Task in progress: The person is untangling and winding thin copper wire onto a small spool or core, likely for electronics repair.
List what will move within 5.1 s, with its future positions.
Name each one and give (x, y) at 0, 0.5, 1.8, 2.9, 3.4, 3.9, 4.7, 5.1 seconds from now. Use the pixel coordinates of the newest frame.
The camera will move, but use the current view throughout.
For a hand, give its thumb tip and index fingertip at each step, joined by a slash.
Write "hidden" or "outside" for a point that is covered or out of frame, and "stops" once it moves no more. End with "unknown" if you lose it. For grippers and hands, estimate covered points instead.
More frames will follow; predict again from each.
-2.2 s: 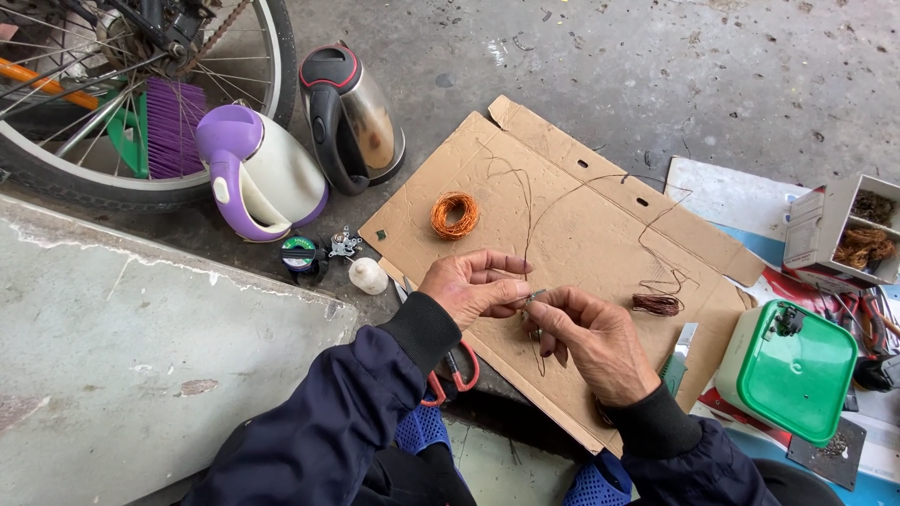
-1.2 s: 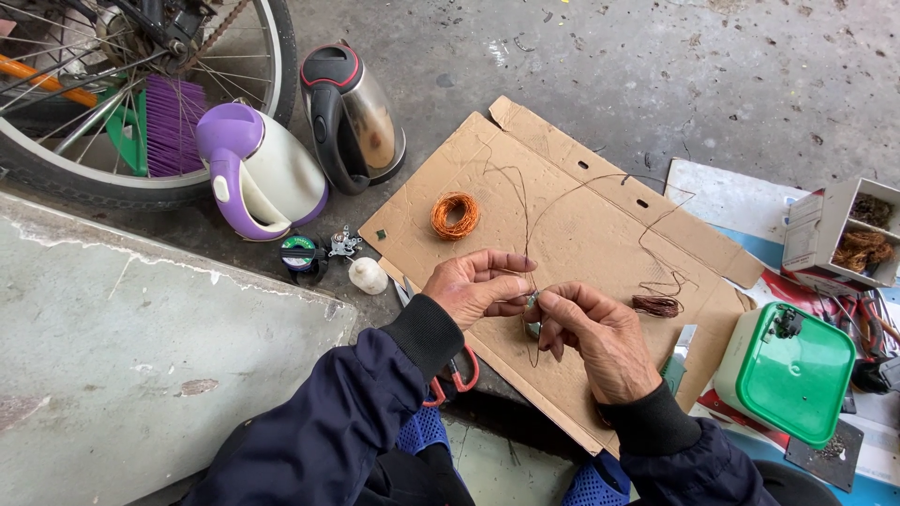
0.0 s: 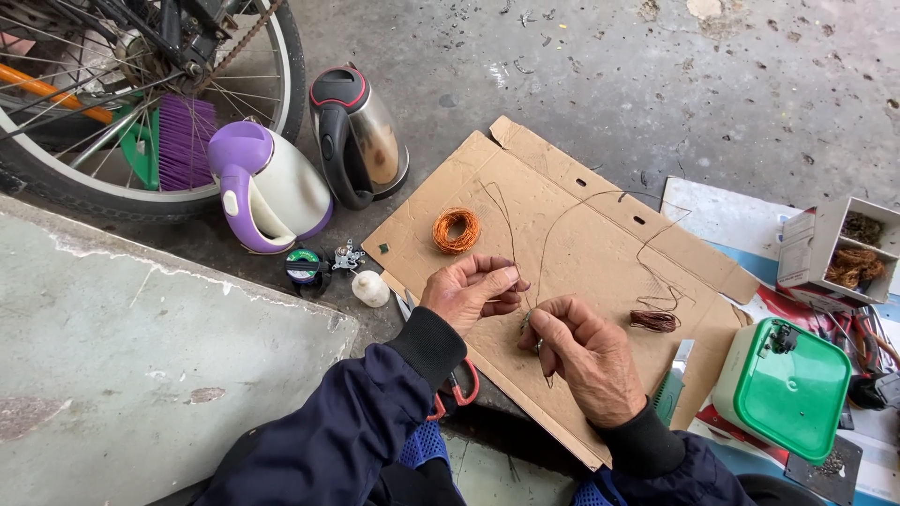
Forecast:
thin copper wire: (523, 288) (519, 288) (498, 286) (580, 261) (644, 261) (638, 267) (563, 236) (510, 248)
left hand: (509, 275)/(511, 268) (509, 279)/(509, 273) (490, 267)/(503, 253) (541, 339)/(552, 337) (533, 355)/(537, 353) (529, 365)/(528, 366) (494, 242)/(511, 230) (499, 232)/(503, 239)
right hand: (543, 319)/(530, 324) (529, 334)/(532, 327) (512, 343)/(519, 341) (671, 213)/(645, 199) (722, 218)/(697, 206) (703, 227)/(689, 210) (563, 268)/(543, 281) (522, 274)/(504, 291)

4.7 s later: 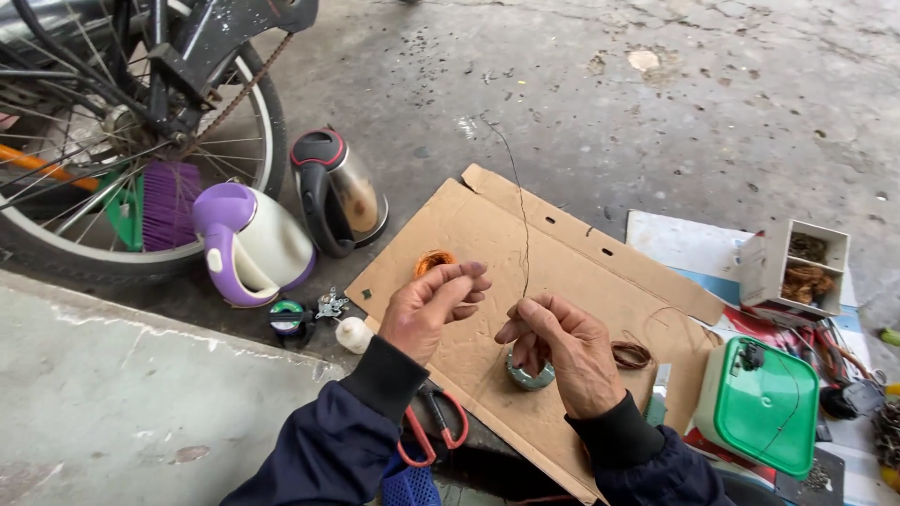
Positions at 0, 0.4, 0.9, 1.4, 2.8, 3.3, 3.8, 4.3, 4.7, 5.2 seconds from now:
thin copper wire: (527, 274) (479, 289) (477, 290) (479, 291) (477, 295) (477, 308) (563, 309) (501, 291) (484, 280) (475, 270)
green ring-shaped core: (530, 370) (530, 370) (530, 370) (530, 370) (530, 370) (530, 370) (530, 370) (530, 370) (520, 352) (540, 339)
left hand: (463, 285)/(479, 271) (466, 275)/(473, 281) (447, 273)/(452, 273) (448, 274)/(448, 269) (456, 274)/(451, 271) (457, 276)/(454, 268) (518, 352)/(520, 334) (498, 317)/(494, 314) (488, 298)/(486, 296) (475, 292)/(474, 290)
right hand: (531, 305)/(513, 319) (492, 314)/(476, 331) (491, 312)/(474, 324) (493, 310)/(483, 325) (493, 310)/(485, 324) (487, 303)/(477, 326) (635, 243)/(622, 249) (605, 263)/(587, 260) (509, 373)/(529, 321) (565, 311)/(549, 315)

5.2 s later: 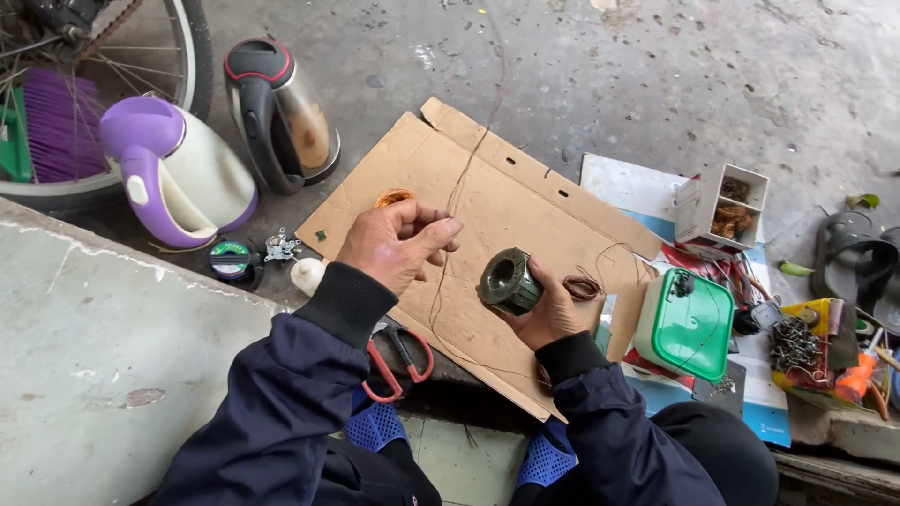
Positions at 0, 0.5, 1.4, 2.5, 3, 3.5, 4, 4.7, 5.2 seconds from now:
thin copper wire: (453, 205) (455, 205) (462, 233) (453, 330) (448, 361) (462, 363) (465, 366) (461, 357) (464, 358)
green ring-shaped core: (509, 281) (506, 279) hidden (493, 305) stops
left hand: (454, 229)/(450, 228) (456, 226)/(452, 228) (465, 217)/(460, 218) (462, 353)/(456, 340) (453, 368)/(449, 359) (456, 373)/(454, 361) (464, 370)/(462, 354) (460, 377)/(459, 345) (465, 378)/(467, 364)
right hand: (532, 254)/(515, 259) (520, 251)/(512, 259) (475, 310)/(465, 289) (470, 355)/(467, 358) (461, 382)/(461, 387) (469, 383)/(470, 387) (471, 389)/(470, 390) (491, 374)/(481, 386) (474, 384)/(467, 381)

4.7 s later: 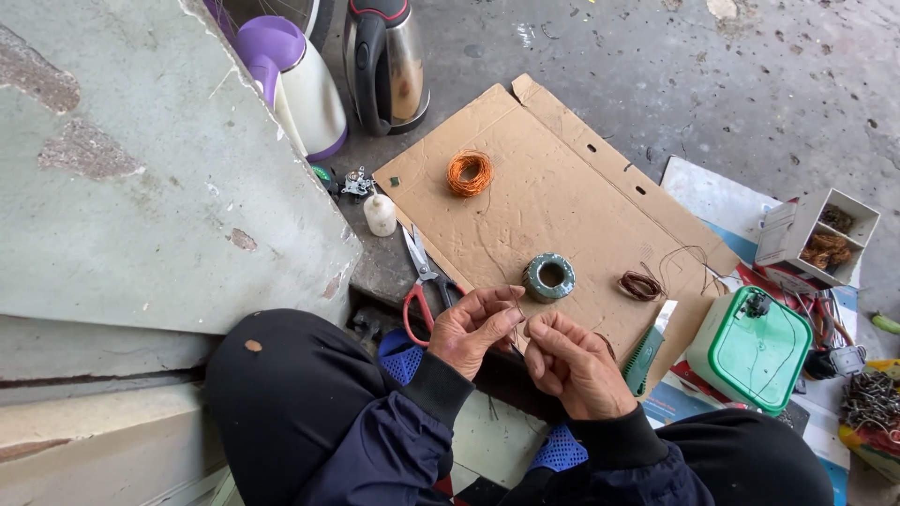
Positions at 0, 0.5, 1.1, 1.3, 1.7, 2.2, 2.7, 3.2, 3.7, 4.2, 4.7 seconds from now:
thin copper wire: (517, 302) (521, 305) (508, 310) (505, 304) (501, 287) (527, 282) (527, 284) (546, 261) (612, 276) (552, 288) (551, 279)
left hand: (514, 319)/(518, 292) (518, 323)/(521, 312) (507, 319)/(519, 300) (492, 276)/(505, 275) (476, 220)/(487, 218) (513, 224)/(521, 223) (503, 188)/(510, 188) (453, 135)/(470, 145) (572, 297)/(574, 281) (557, 299)/(567, 279) (544, 288)/(560, 259)
right hand: (543, 323)/(531, 333) (527, 326)/(519, 326) (529, 336)/(514, 330) (531, 339)/(512, 319) (541, 357)/(515, 335) (550, 318)/(533, 322) (581, 366)/(559, 370) (720, 306)/(702, 304) (712, 218)/(699, 213) (650, 230)/(636, 227) (587, 288)/(552, 288)

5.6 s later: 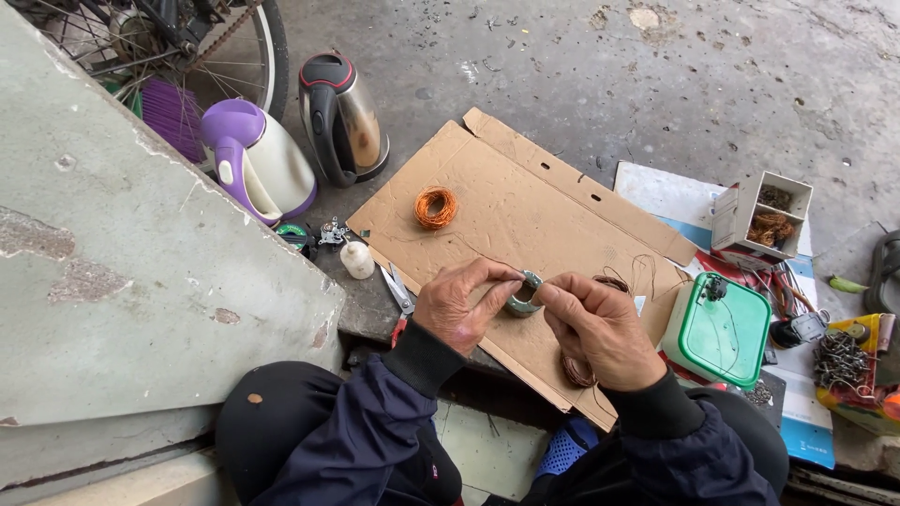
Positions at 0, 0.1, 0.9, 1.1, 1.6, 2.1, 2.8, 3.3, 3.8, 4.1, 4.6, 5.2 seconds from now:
thin copper wire: (529, 282) (532, 280) (531, 251) (552, 265) (549, 268) (555, 282) (492, 239) (508, 262) (550, 279) (557, 272) (573, 269) (610, 231)
left hand: (520, 284)/(520, 280) (526, 283)/(528, 282) (516, 207)/(500, 200) (524, 232)/(528, 207) (530, 269)/(528, 262) (540, 285)/(535, 283) (341, 122)/(363, 101) (416, 137)/(442, 157) (548, 285)/(547, 292) (539, 280)/(536, 279) (554, 282)/(559, 273) (566, 223)/(591, 221)
right hand: (550, 285)/(542, 301) (549, 281)/(543, 296) (559, 297)/(554, 301) (567, 284)/(563, 297) (568, 285)/(565, 296) (575, 286)/(570, 290) (562, 293)/(558, 283) (552, 293)/(544, 304) (575, 277)/(560, 283) (583, 285)/(577, 289) (590, 281)/(586, 285) (640, 256)/(624, 256)

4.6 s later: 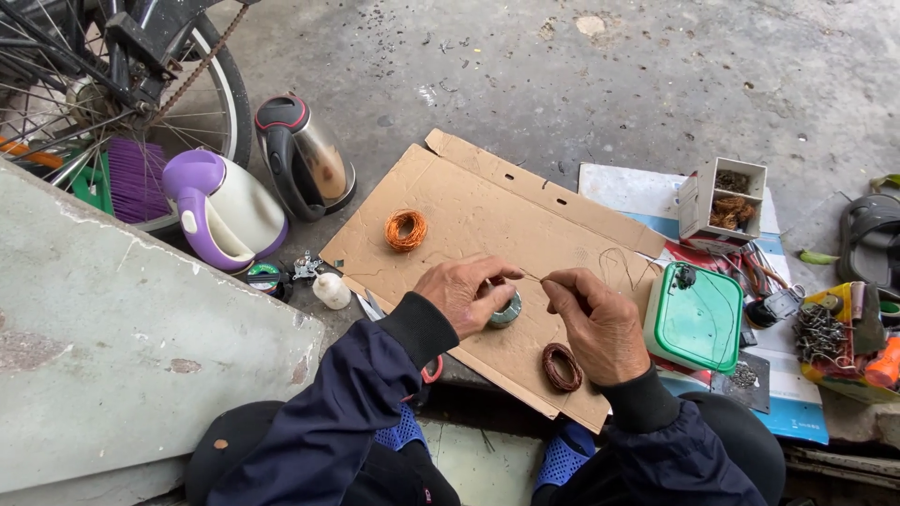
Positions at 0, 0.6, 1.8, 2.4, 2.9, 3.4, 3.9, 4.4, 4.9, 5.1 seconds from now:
thin copper wire: (530, 274) (559, 233) (673, 116) (554, 239) (545, 221) (542, 223) (538, 234) stops
left hand: (514, 289)/(518, 279) (515, 230)/(539, 225) (417, 116)/(420, 121) (517, 214)/(514, 219) (526, 217)/(527, 222) (527, 226)/(526, 225) (533, 242)/(529, 238) (526, 228)/(524, 234) (532, 252)/(527, 270) (533, 246)/(523, 242)
right hand: (548, 284)/(545, 288) (590, 254)/(576, 255) outside (621, 207)/(611, 192) (556, 235)/(558, 233) (556, 232)/(558, 233) (550, 241)/(548, 241) stops

